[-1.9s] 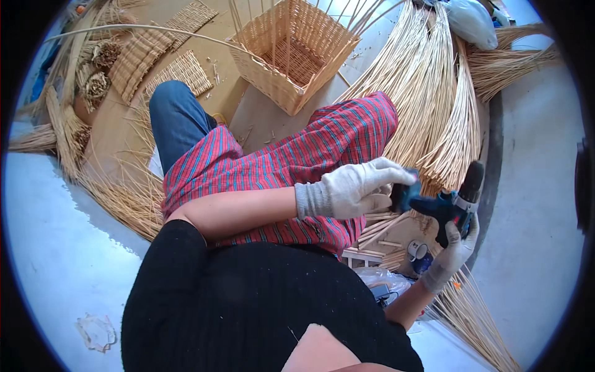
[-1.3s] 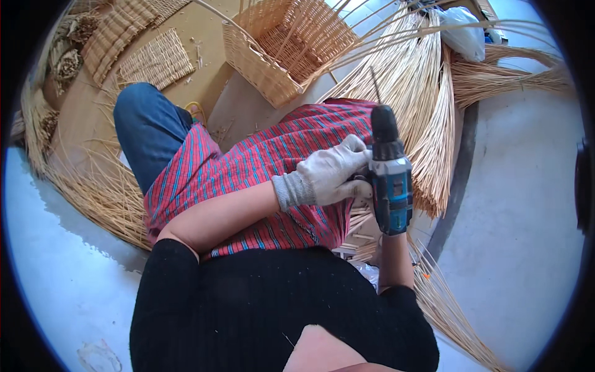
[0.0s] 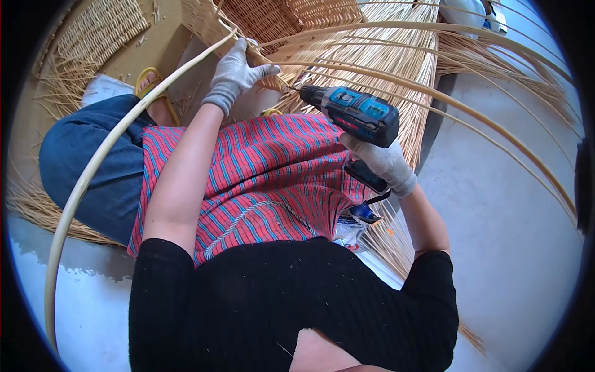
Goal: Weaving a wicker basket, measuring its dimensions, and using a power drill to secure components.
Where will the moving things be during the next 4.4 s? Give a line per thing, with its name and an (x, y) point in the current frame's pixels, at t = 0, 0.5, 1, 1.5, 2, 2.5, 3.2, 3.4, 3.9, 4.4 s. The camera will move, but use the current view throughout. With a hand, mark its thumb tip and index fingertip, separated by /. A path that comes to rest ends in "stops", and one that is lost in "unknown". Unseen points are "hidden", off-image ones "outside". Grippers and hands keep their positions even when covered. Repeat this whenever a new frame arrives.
blue and black cordless drill: (359, 115) (360, 115) (361, 116) (354, 126) (362, 118) (359, 120) (366, 103) (428, 148) (307, 145) (428, 128)
unfinished square wicker basket: (268, 24) (267, 26) (265, 28) (267, 25) (269, 16) (270, 18) (276, 27) (287, 18) (417, 35) (363, 7)
left hand: (279, 71)/(250, 49) (281, 72)/(251, 49) (282, 72)/(252, 44) (283, 75)/(256, 50) (287, 78)/(263, 53) (288, 80)/(262, 53) (280, 68)/(253, 46) (288, 59)/(265, 37) outside (237, 15)/(224, 8)
right hand: (341, 140)/(342, 118) (342, 139)/(343, 117) (344, 142)/(343, 120) (339, 148)/(339, 127) (342, 143)/(343, 121) (340, 145)/(341, 129) (355, 133)/(359, 129) (394, 171)/(395, 148) (329, 171)/(345, 120) (398, 146)/(391, 124)

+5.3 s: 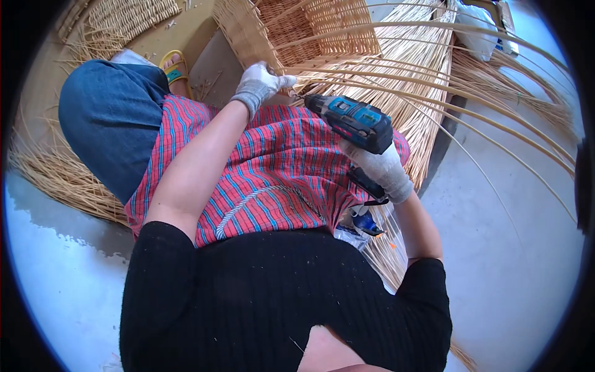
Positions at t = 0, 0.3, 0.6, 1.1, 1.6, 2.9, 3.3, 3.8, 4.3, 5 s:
blue and black cordless drill: (355, 123) (357, 122) (360, 121) (359, 121) (363, 122) (364, 126) (356, 115) (402, 173) (368, 177) (395, 145)
unfinished square wicker basket: (293, 35) (293, 38) (293, 37) (292, 39) (294, 40) (308, 46) (304, 42) (307, 31) (274, 18) (313, 24)
left hand: (296, 82)/(269, 76) (298, 82)/(269, 75) (298, 84)/(269, 76) (300, 83)/(271, 76) (300, 83)/(272, 77) (306, 90)/(276, 81) (304, 85)/(278, 74) outside (192, 8)/(184, 14) (302, 82)/(300, 69)
right hand: (341, 144)/(342, 121) (342, 142)/(342, 123) (344, 143)/(343, 121) (344, 144)/(342, 121) (345, 146)/(348, 125) (350, 153)/(350, 134) (345, 142)/(341, 117) (378, 197)/(377, 177) (343, 203)/(342, 185) (370, 161)/(373, 144)

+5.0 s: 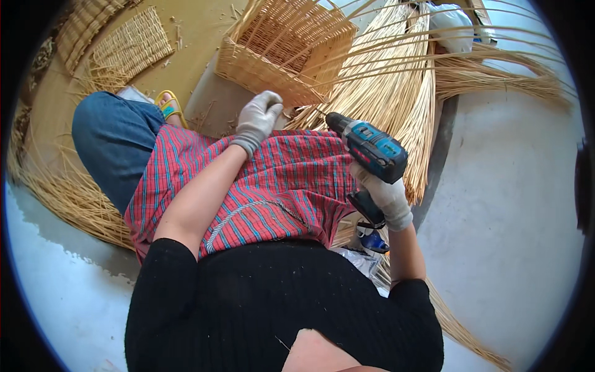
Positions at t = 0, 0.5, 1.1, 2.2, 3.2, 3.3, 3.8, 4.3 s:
blue and black cordless drill: (374, 150) (364, 157) (356, 140) (357, 134) (355, 133) (353, 124) (412, 161) (361, 164)
unfinished square wicker basket: (286, 50) (273, 56) (274, 67) (279, 70) (287, 73) (284, 69) (299, 28) (303, 26)
left hand: (284, 106)/(281, 94) (283, 103)/(269, 85) (288, 104)/(270, 92) (292, 108)/(275, 97) (299, 110)/(281, 97) (297, 107)/(280, 95) (321, 93)/(325, 81) (267, 45)/(253, 43)
right hand: (350, 169)/(352, 152) (343, 176)/(345, 151) (338, 163)/(339, 147) (342, 155)/(340, 146) (342, 155)/(341, 141) (341, 147)/(340, 135) (388, 177)/(386, 170) (342, 189)/(340, 170)

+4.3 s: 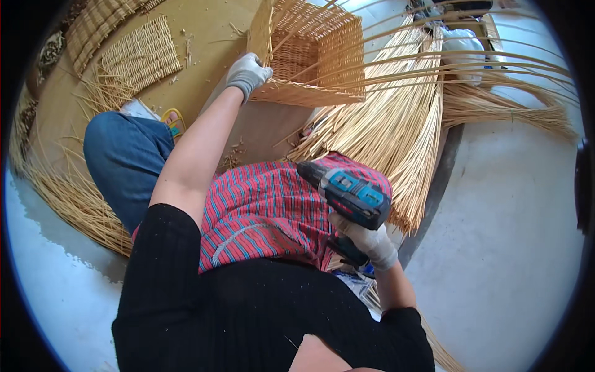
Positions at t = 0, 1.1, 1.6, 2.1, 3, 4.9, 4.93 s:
blue and black cordless drill: (351, 196) (344, 161) (345, 161) (345, 161) (349, 161) (340, 235) (339, 237)
unfinished square wicker basket: (305, 56) (280, 86) (282, 88) (287, 91) (297, 97) (278, 42) (278, 42)
left hand: (270, 73)/(257, 69) (285, 129)/(278, 117) (285, 130)/(278, 117) (287, 131)/(280, 119) (292, 134)/(284, 122) (344, 240)/(332, 225) (345, 243)/(333, 227)
right hand: (333, 219)/(332, 201) (326, 185)/(328, 172) (327, 181)/(329, 173) (328, 181)/(329, 171) (336, 183)/(336, 169) (338, 235)/(336, 227) (334, 234)/(334, 229)

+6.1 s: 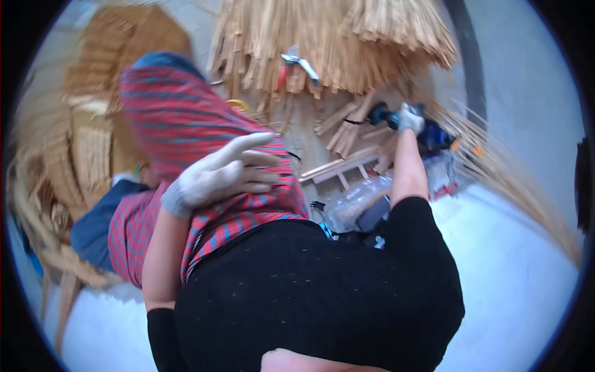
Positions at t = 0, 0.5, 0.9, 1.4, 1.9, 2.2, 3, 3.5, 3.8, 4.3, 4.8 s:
long wicker strand: hidden hidden hidden hidden hidden hidden hidden hidden (169, 259) (172, 260) (138, 288)
left hand: (237, 164)/(273, 138) (160, 231)/(167, 184) (142, 285)/(142, 281) (199, 264)/(200, 263) (203, 265)/(203, 268) (191, 257)/(189, 255) (186, 245)/(192, 246) (171, 258)/(179, 255) (158, 262)/(165, 257) (158, 255)/(162, 250) (177, 251)/(183, 246)
right hand: (405, 105)/(415, 118) (162, 243)/(178, 225) (115, 345)/(117, 326) (102, 341)/(104, 331) (96, 328)/(98, 321) (97, 319)/(100, 315) (127, 241)/(138, 244) (122, 254)/(134, 259) (140, 278)/(139, 273) (178, 272)/(177, 259) (150, 291)/(156, 291)

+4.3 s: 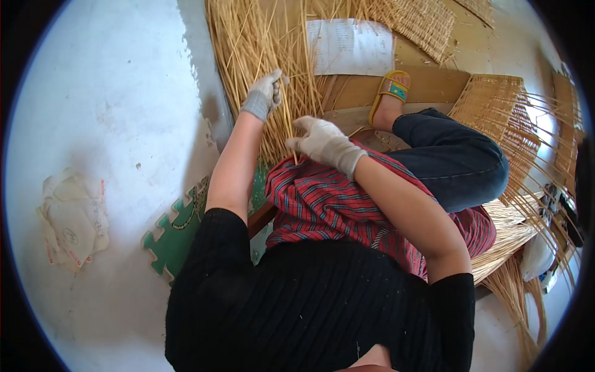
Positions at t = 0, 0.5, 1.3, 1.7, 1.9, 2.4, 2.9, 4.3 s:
long wicker strand: (284, 107) (325, 112) (502, 161) (420, 85) (425, 89) (523, 194) (477, 135) (464, 135)
long wicker strand: hidden hidden (298, 78) (386, 82) (448, 77) (534, 186) (482, 129) (472, 130)
left hand: (277, 69)/(286, 79) (269, 89)/(277, 100) (306, 100)/(305, 92) (381, 126)/(384, 136) (399, 160)/(395, 182) (389, 178)/(388, 174) (306, 127)/(302, 117) (299, 104)/(284, 87)
right hand: (289, 139)/(297, 127) (355, 185)/(351, 192) (494, 181)/(481, 172) (421, 127)/(404, 121) (422, 131)/(401, 118) (525, 188)/(520, 177) (402, 231)/(405, 221) (411, 220)/(409, 210)

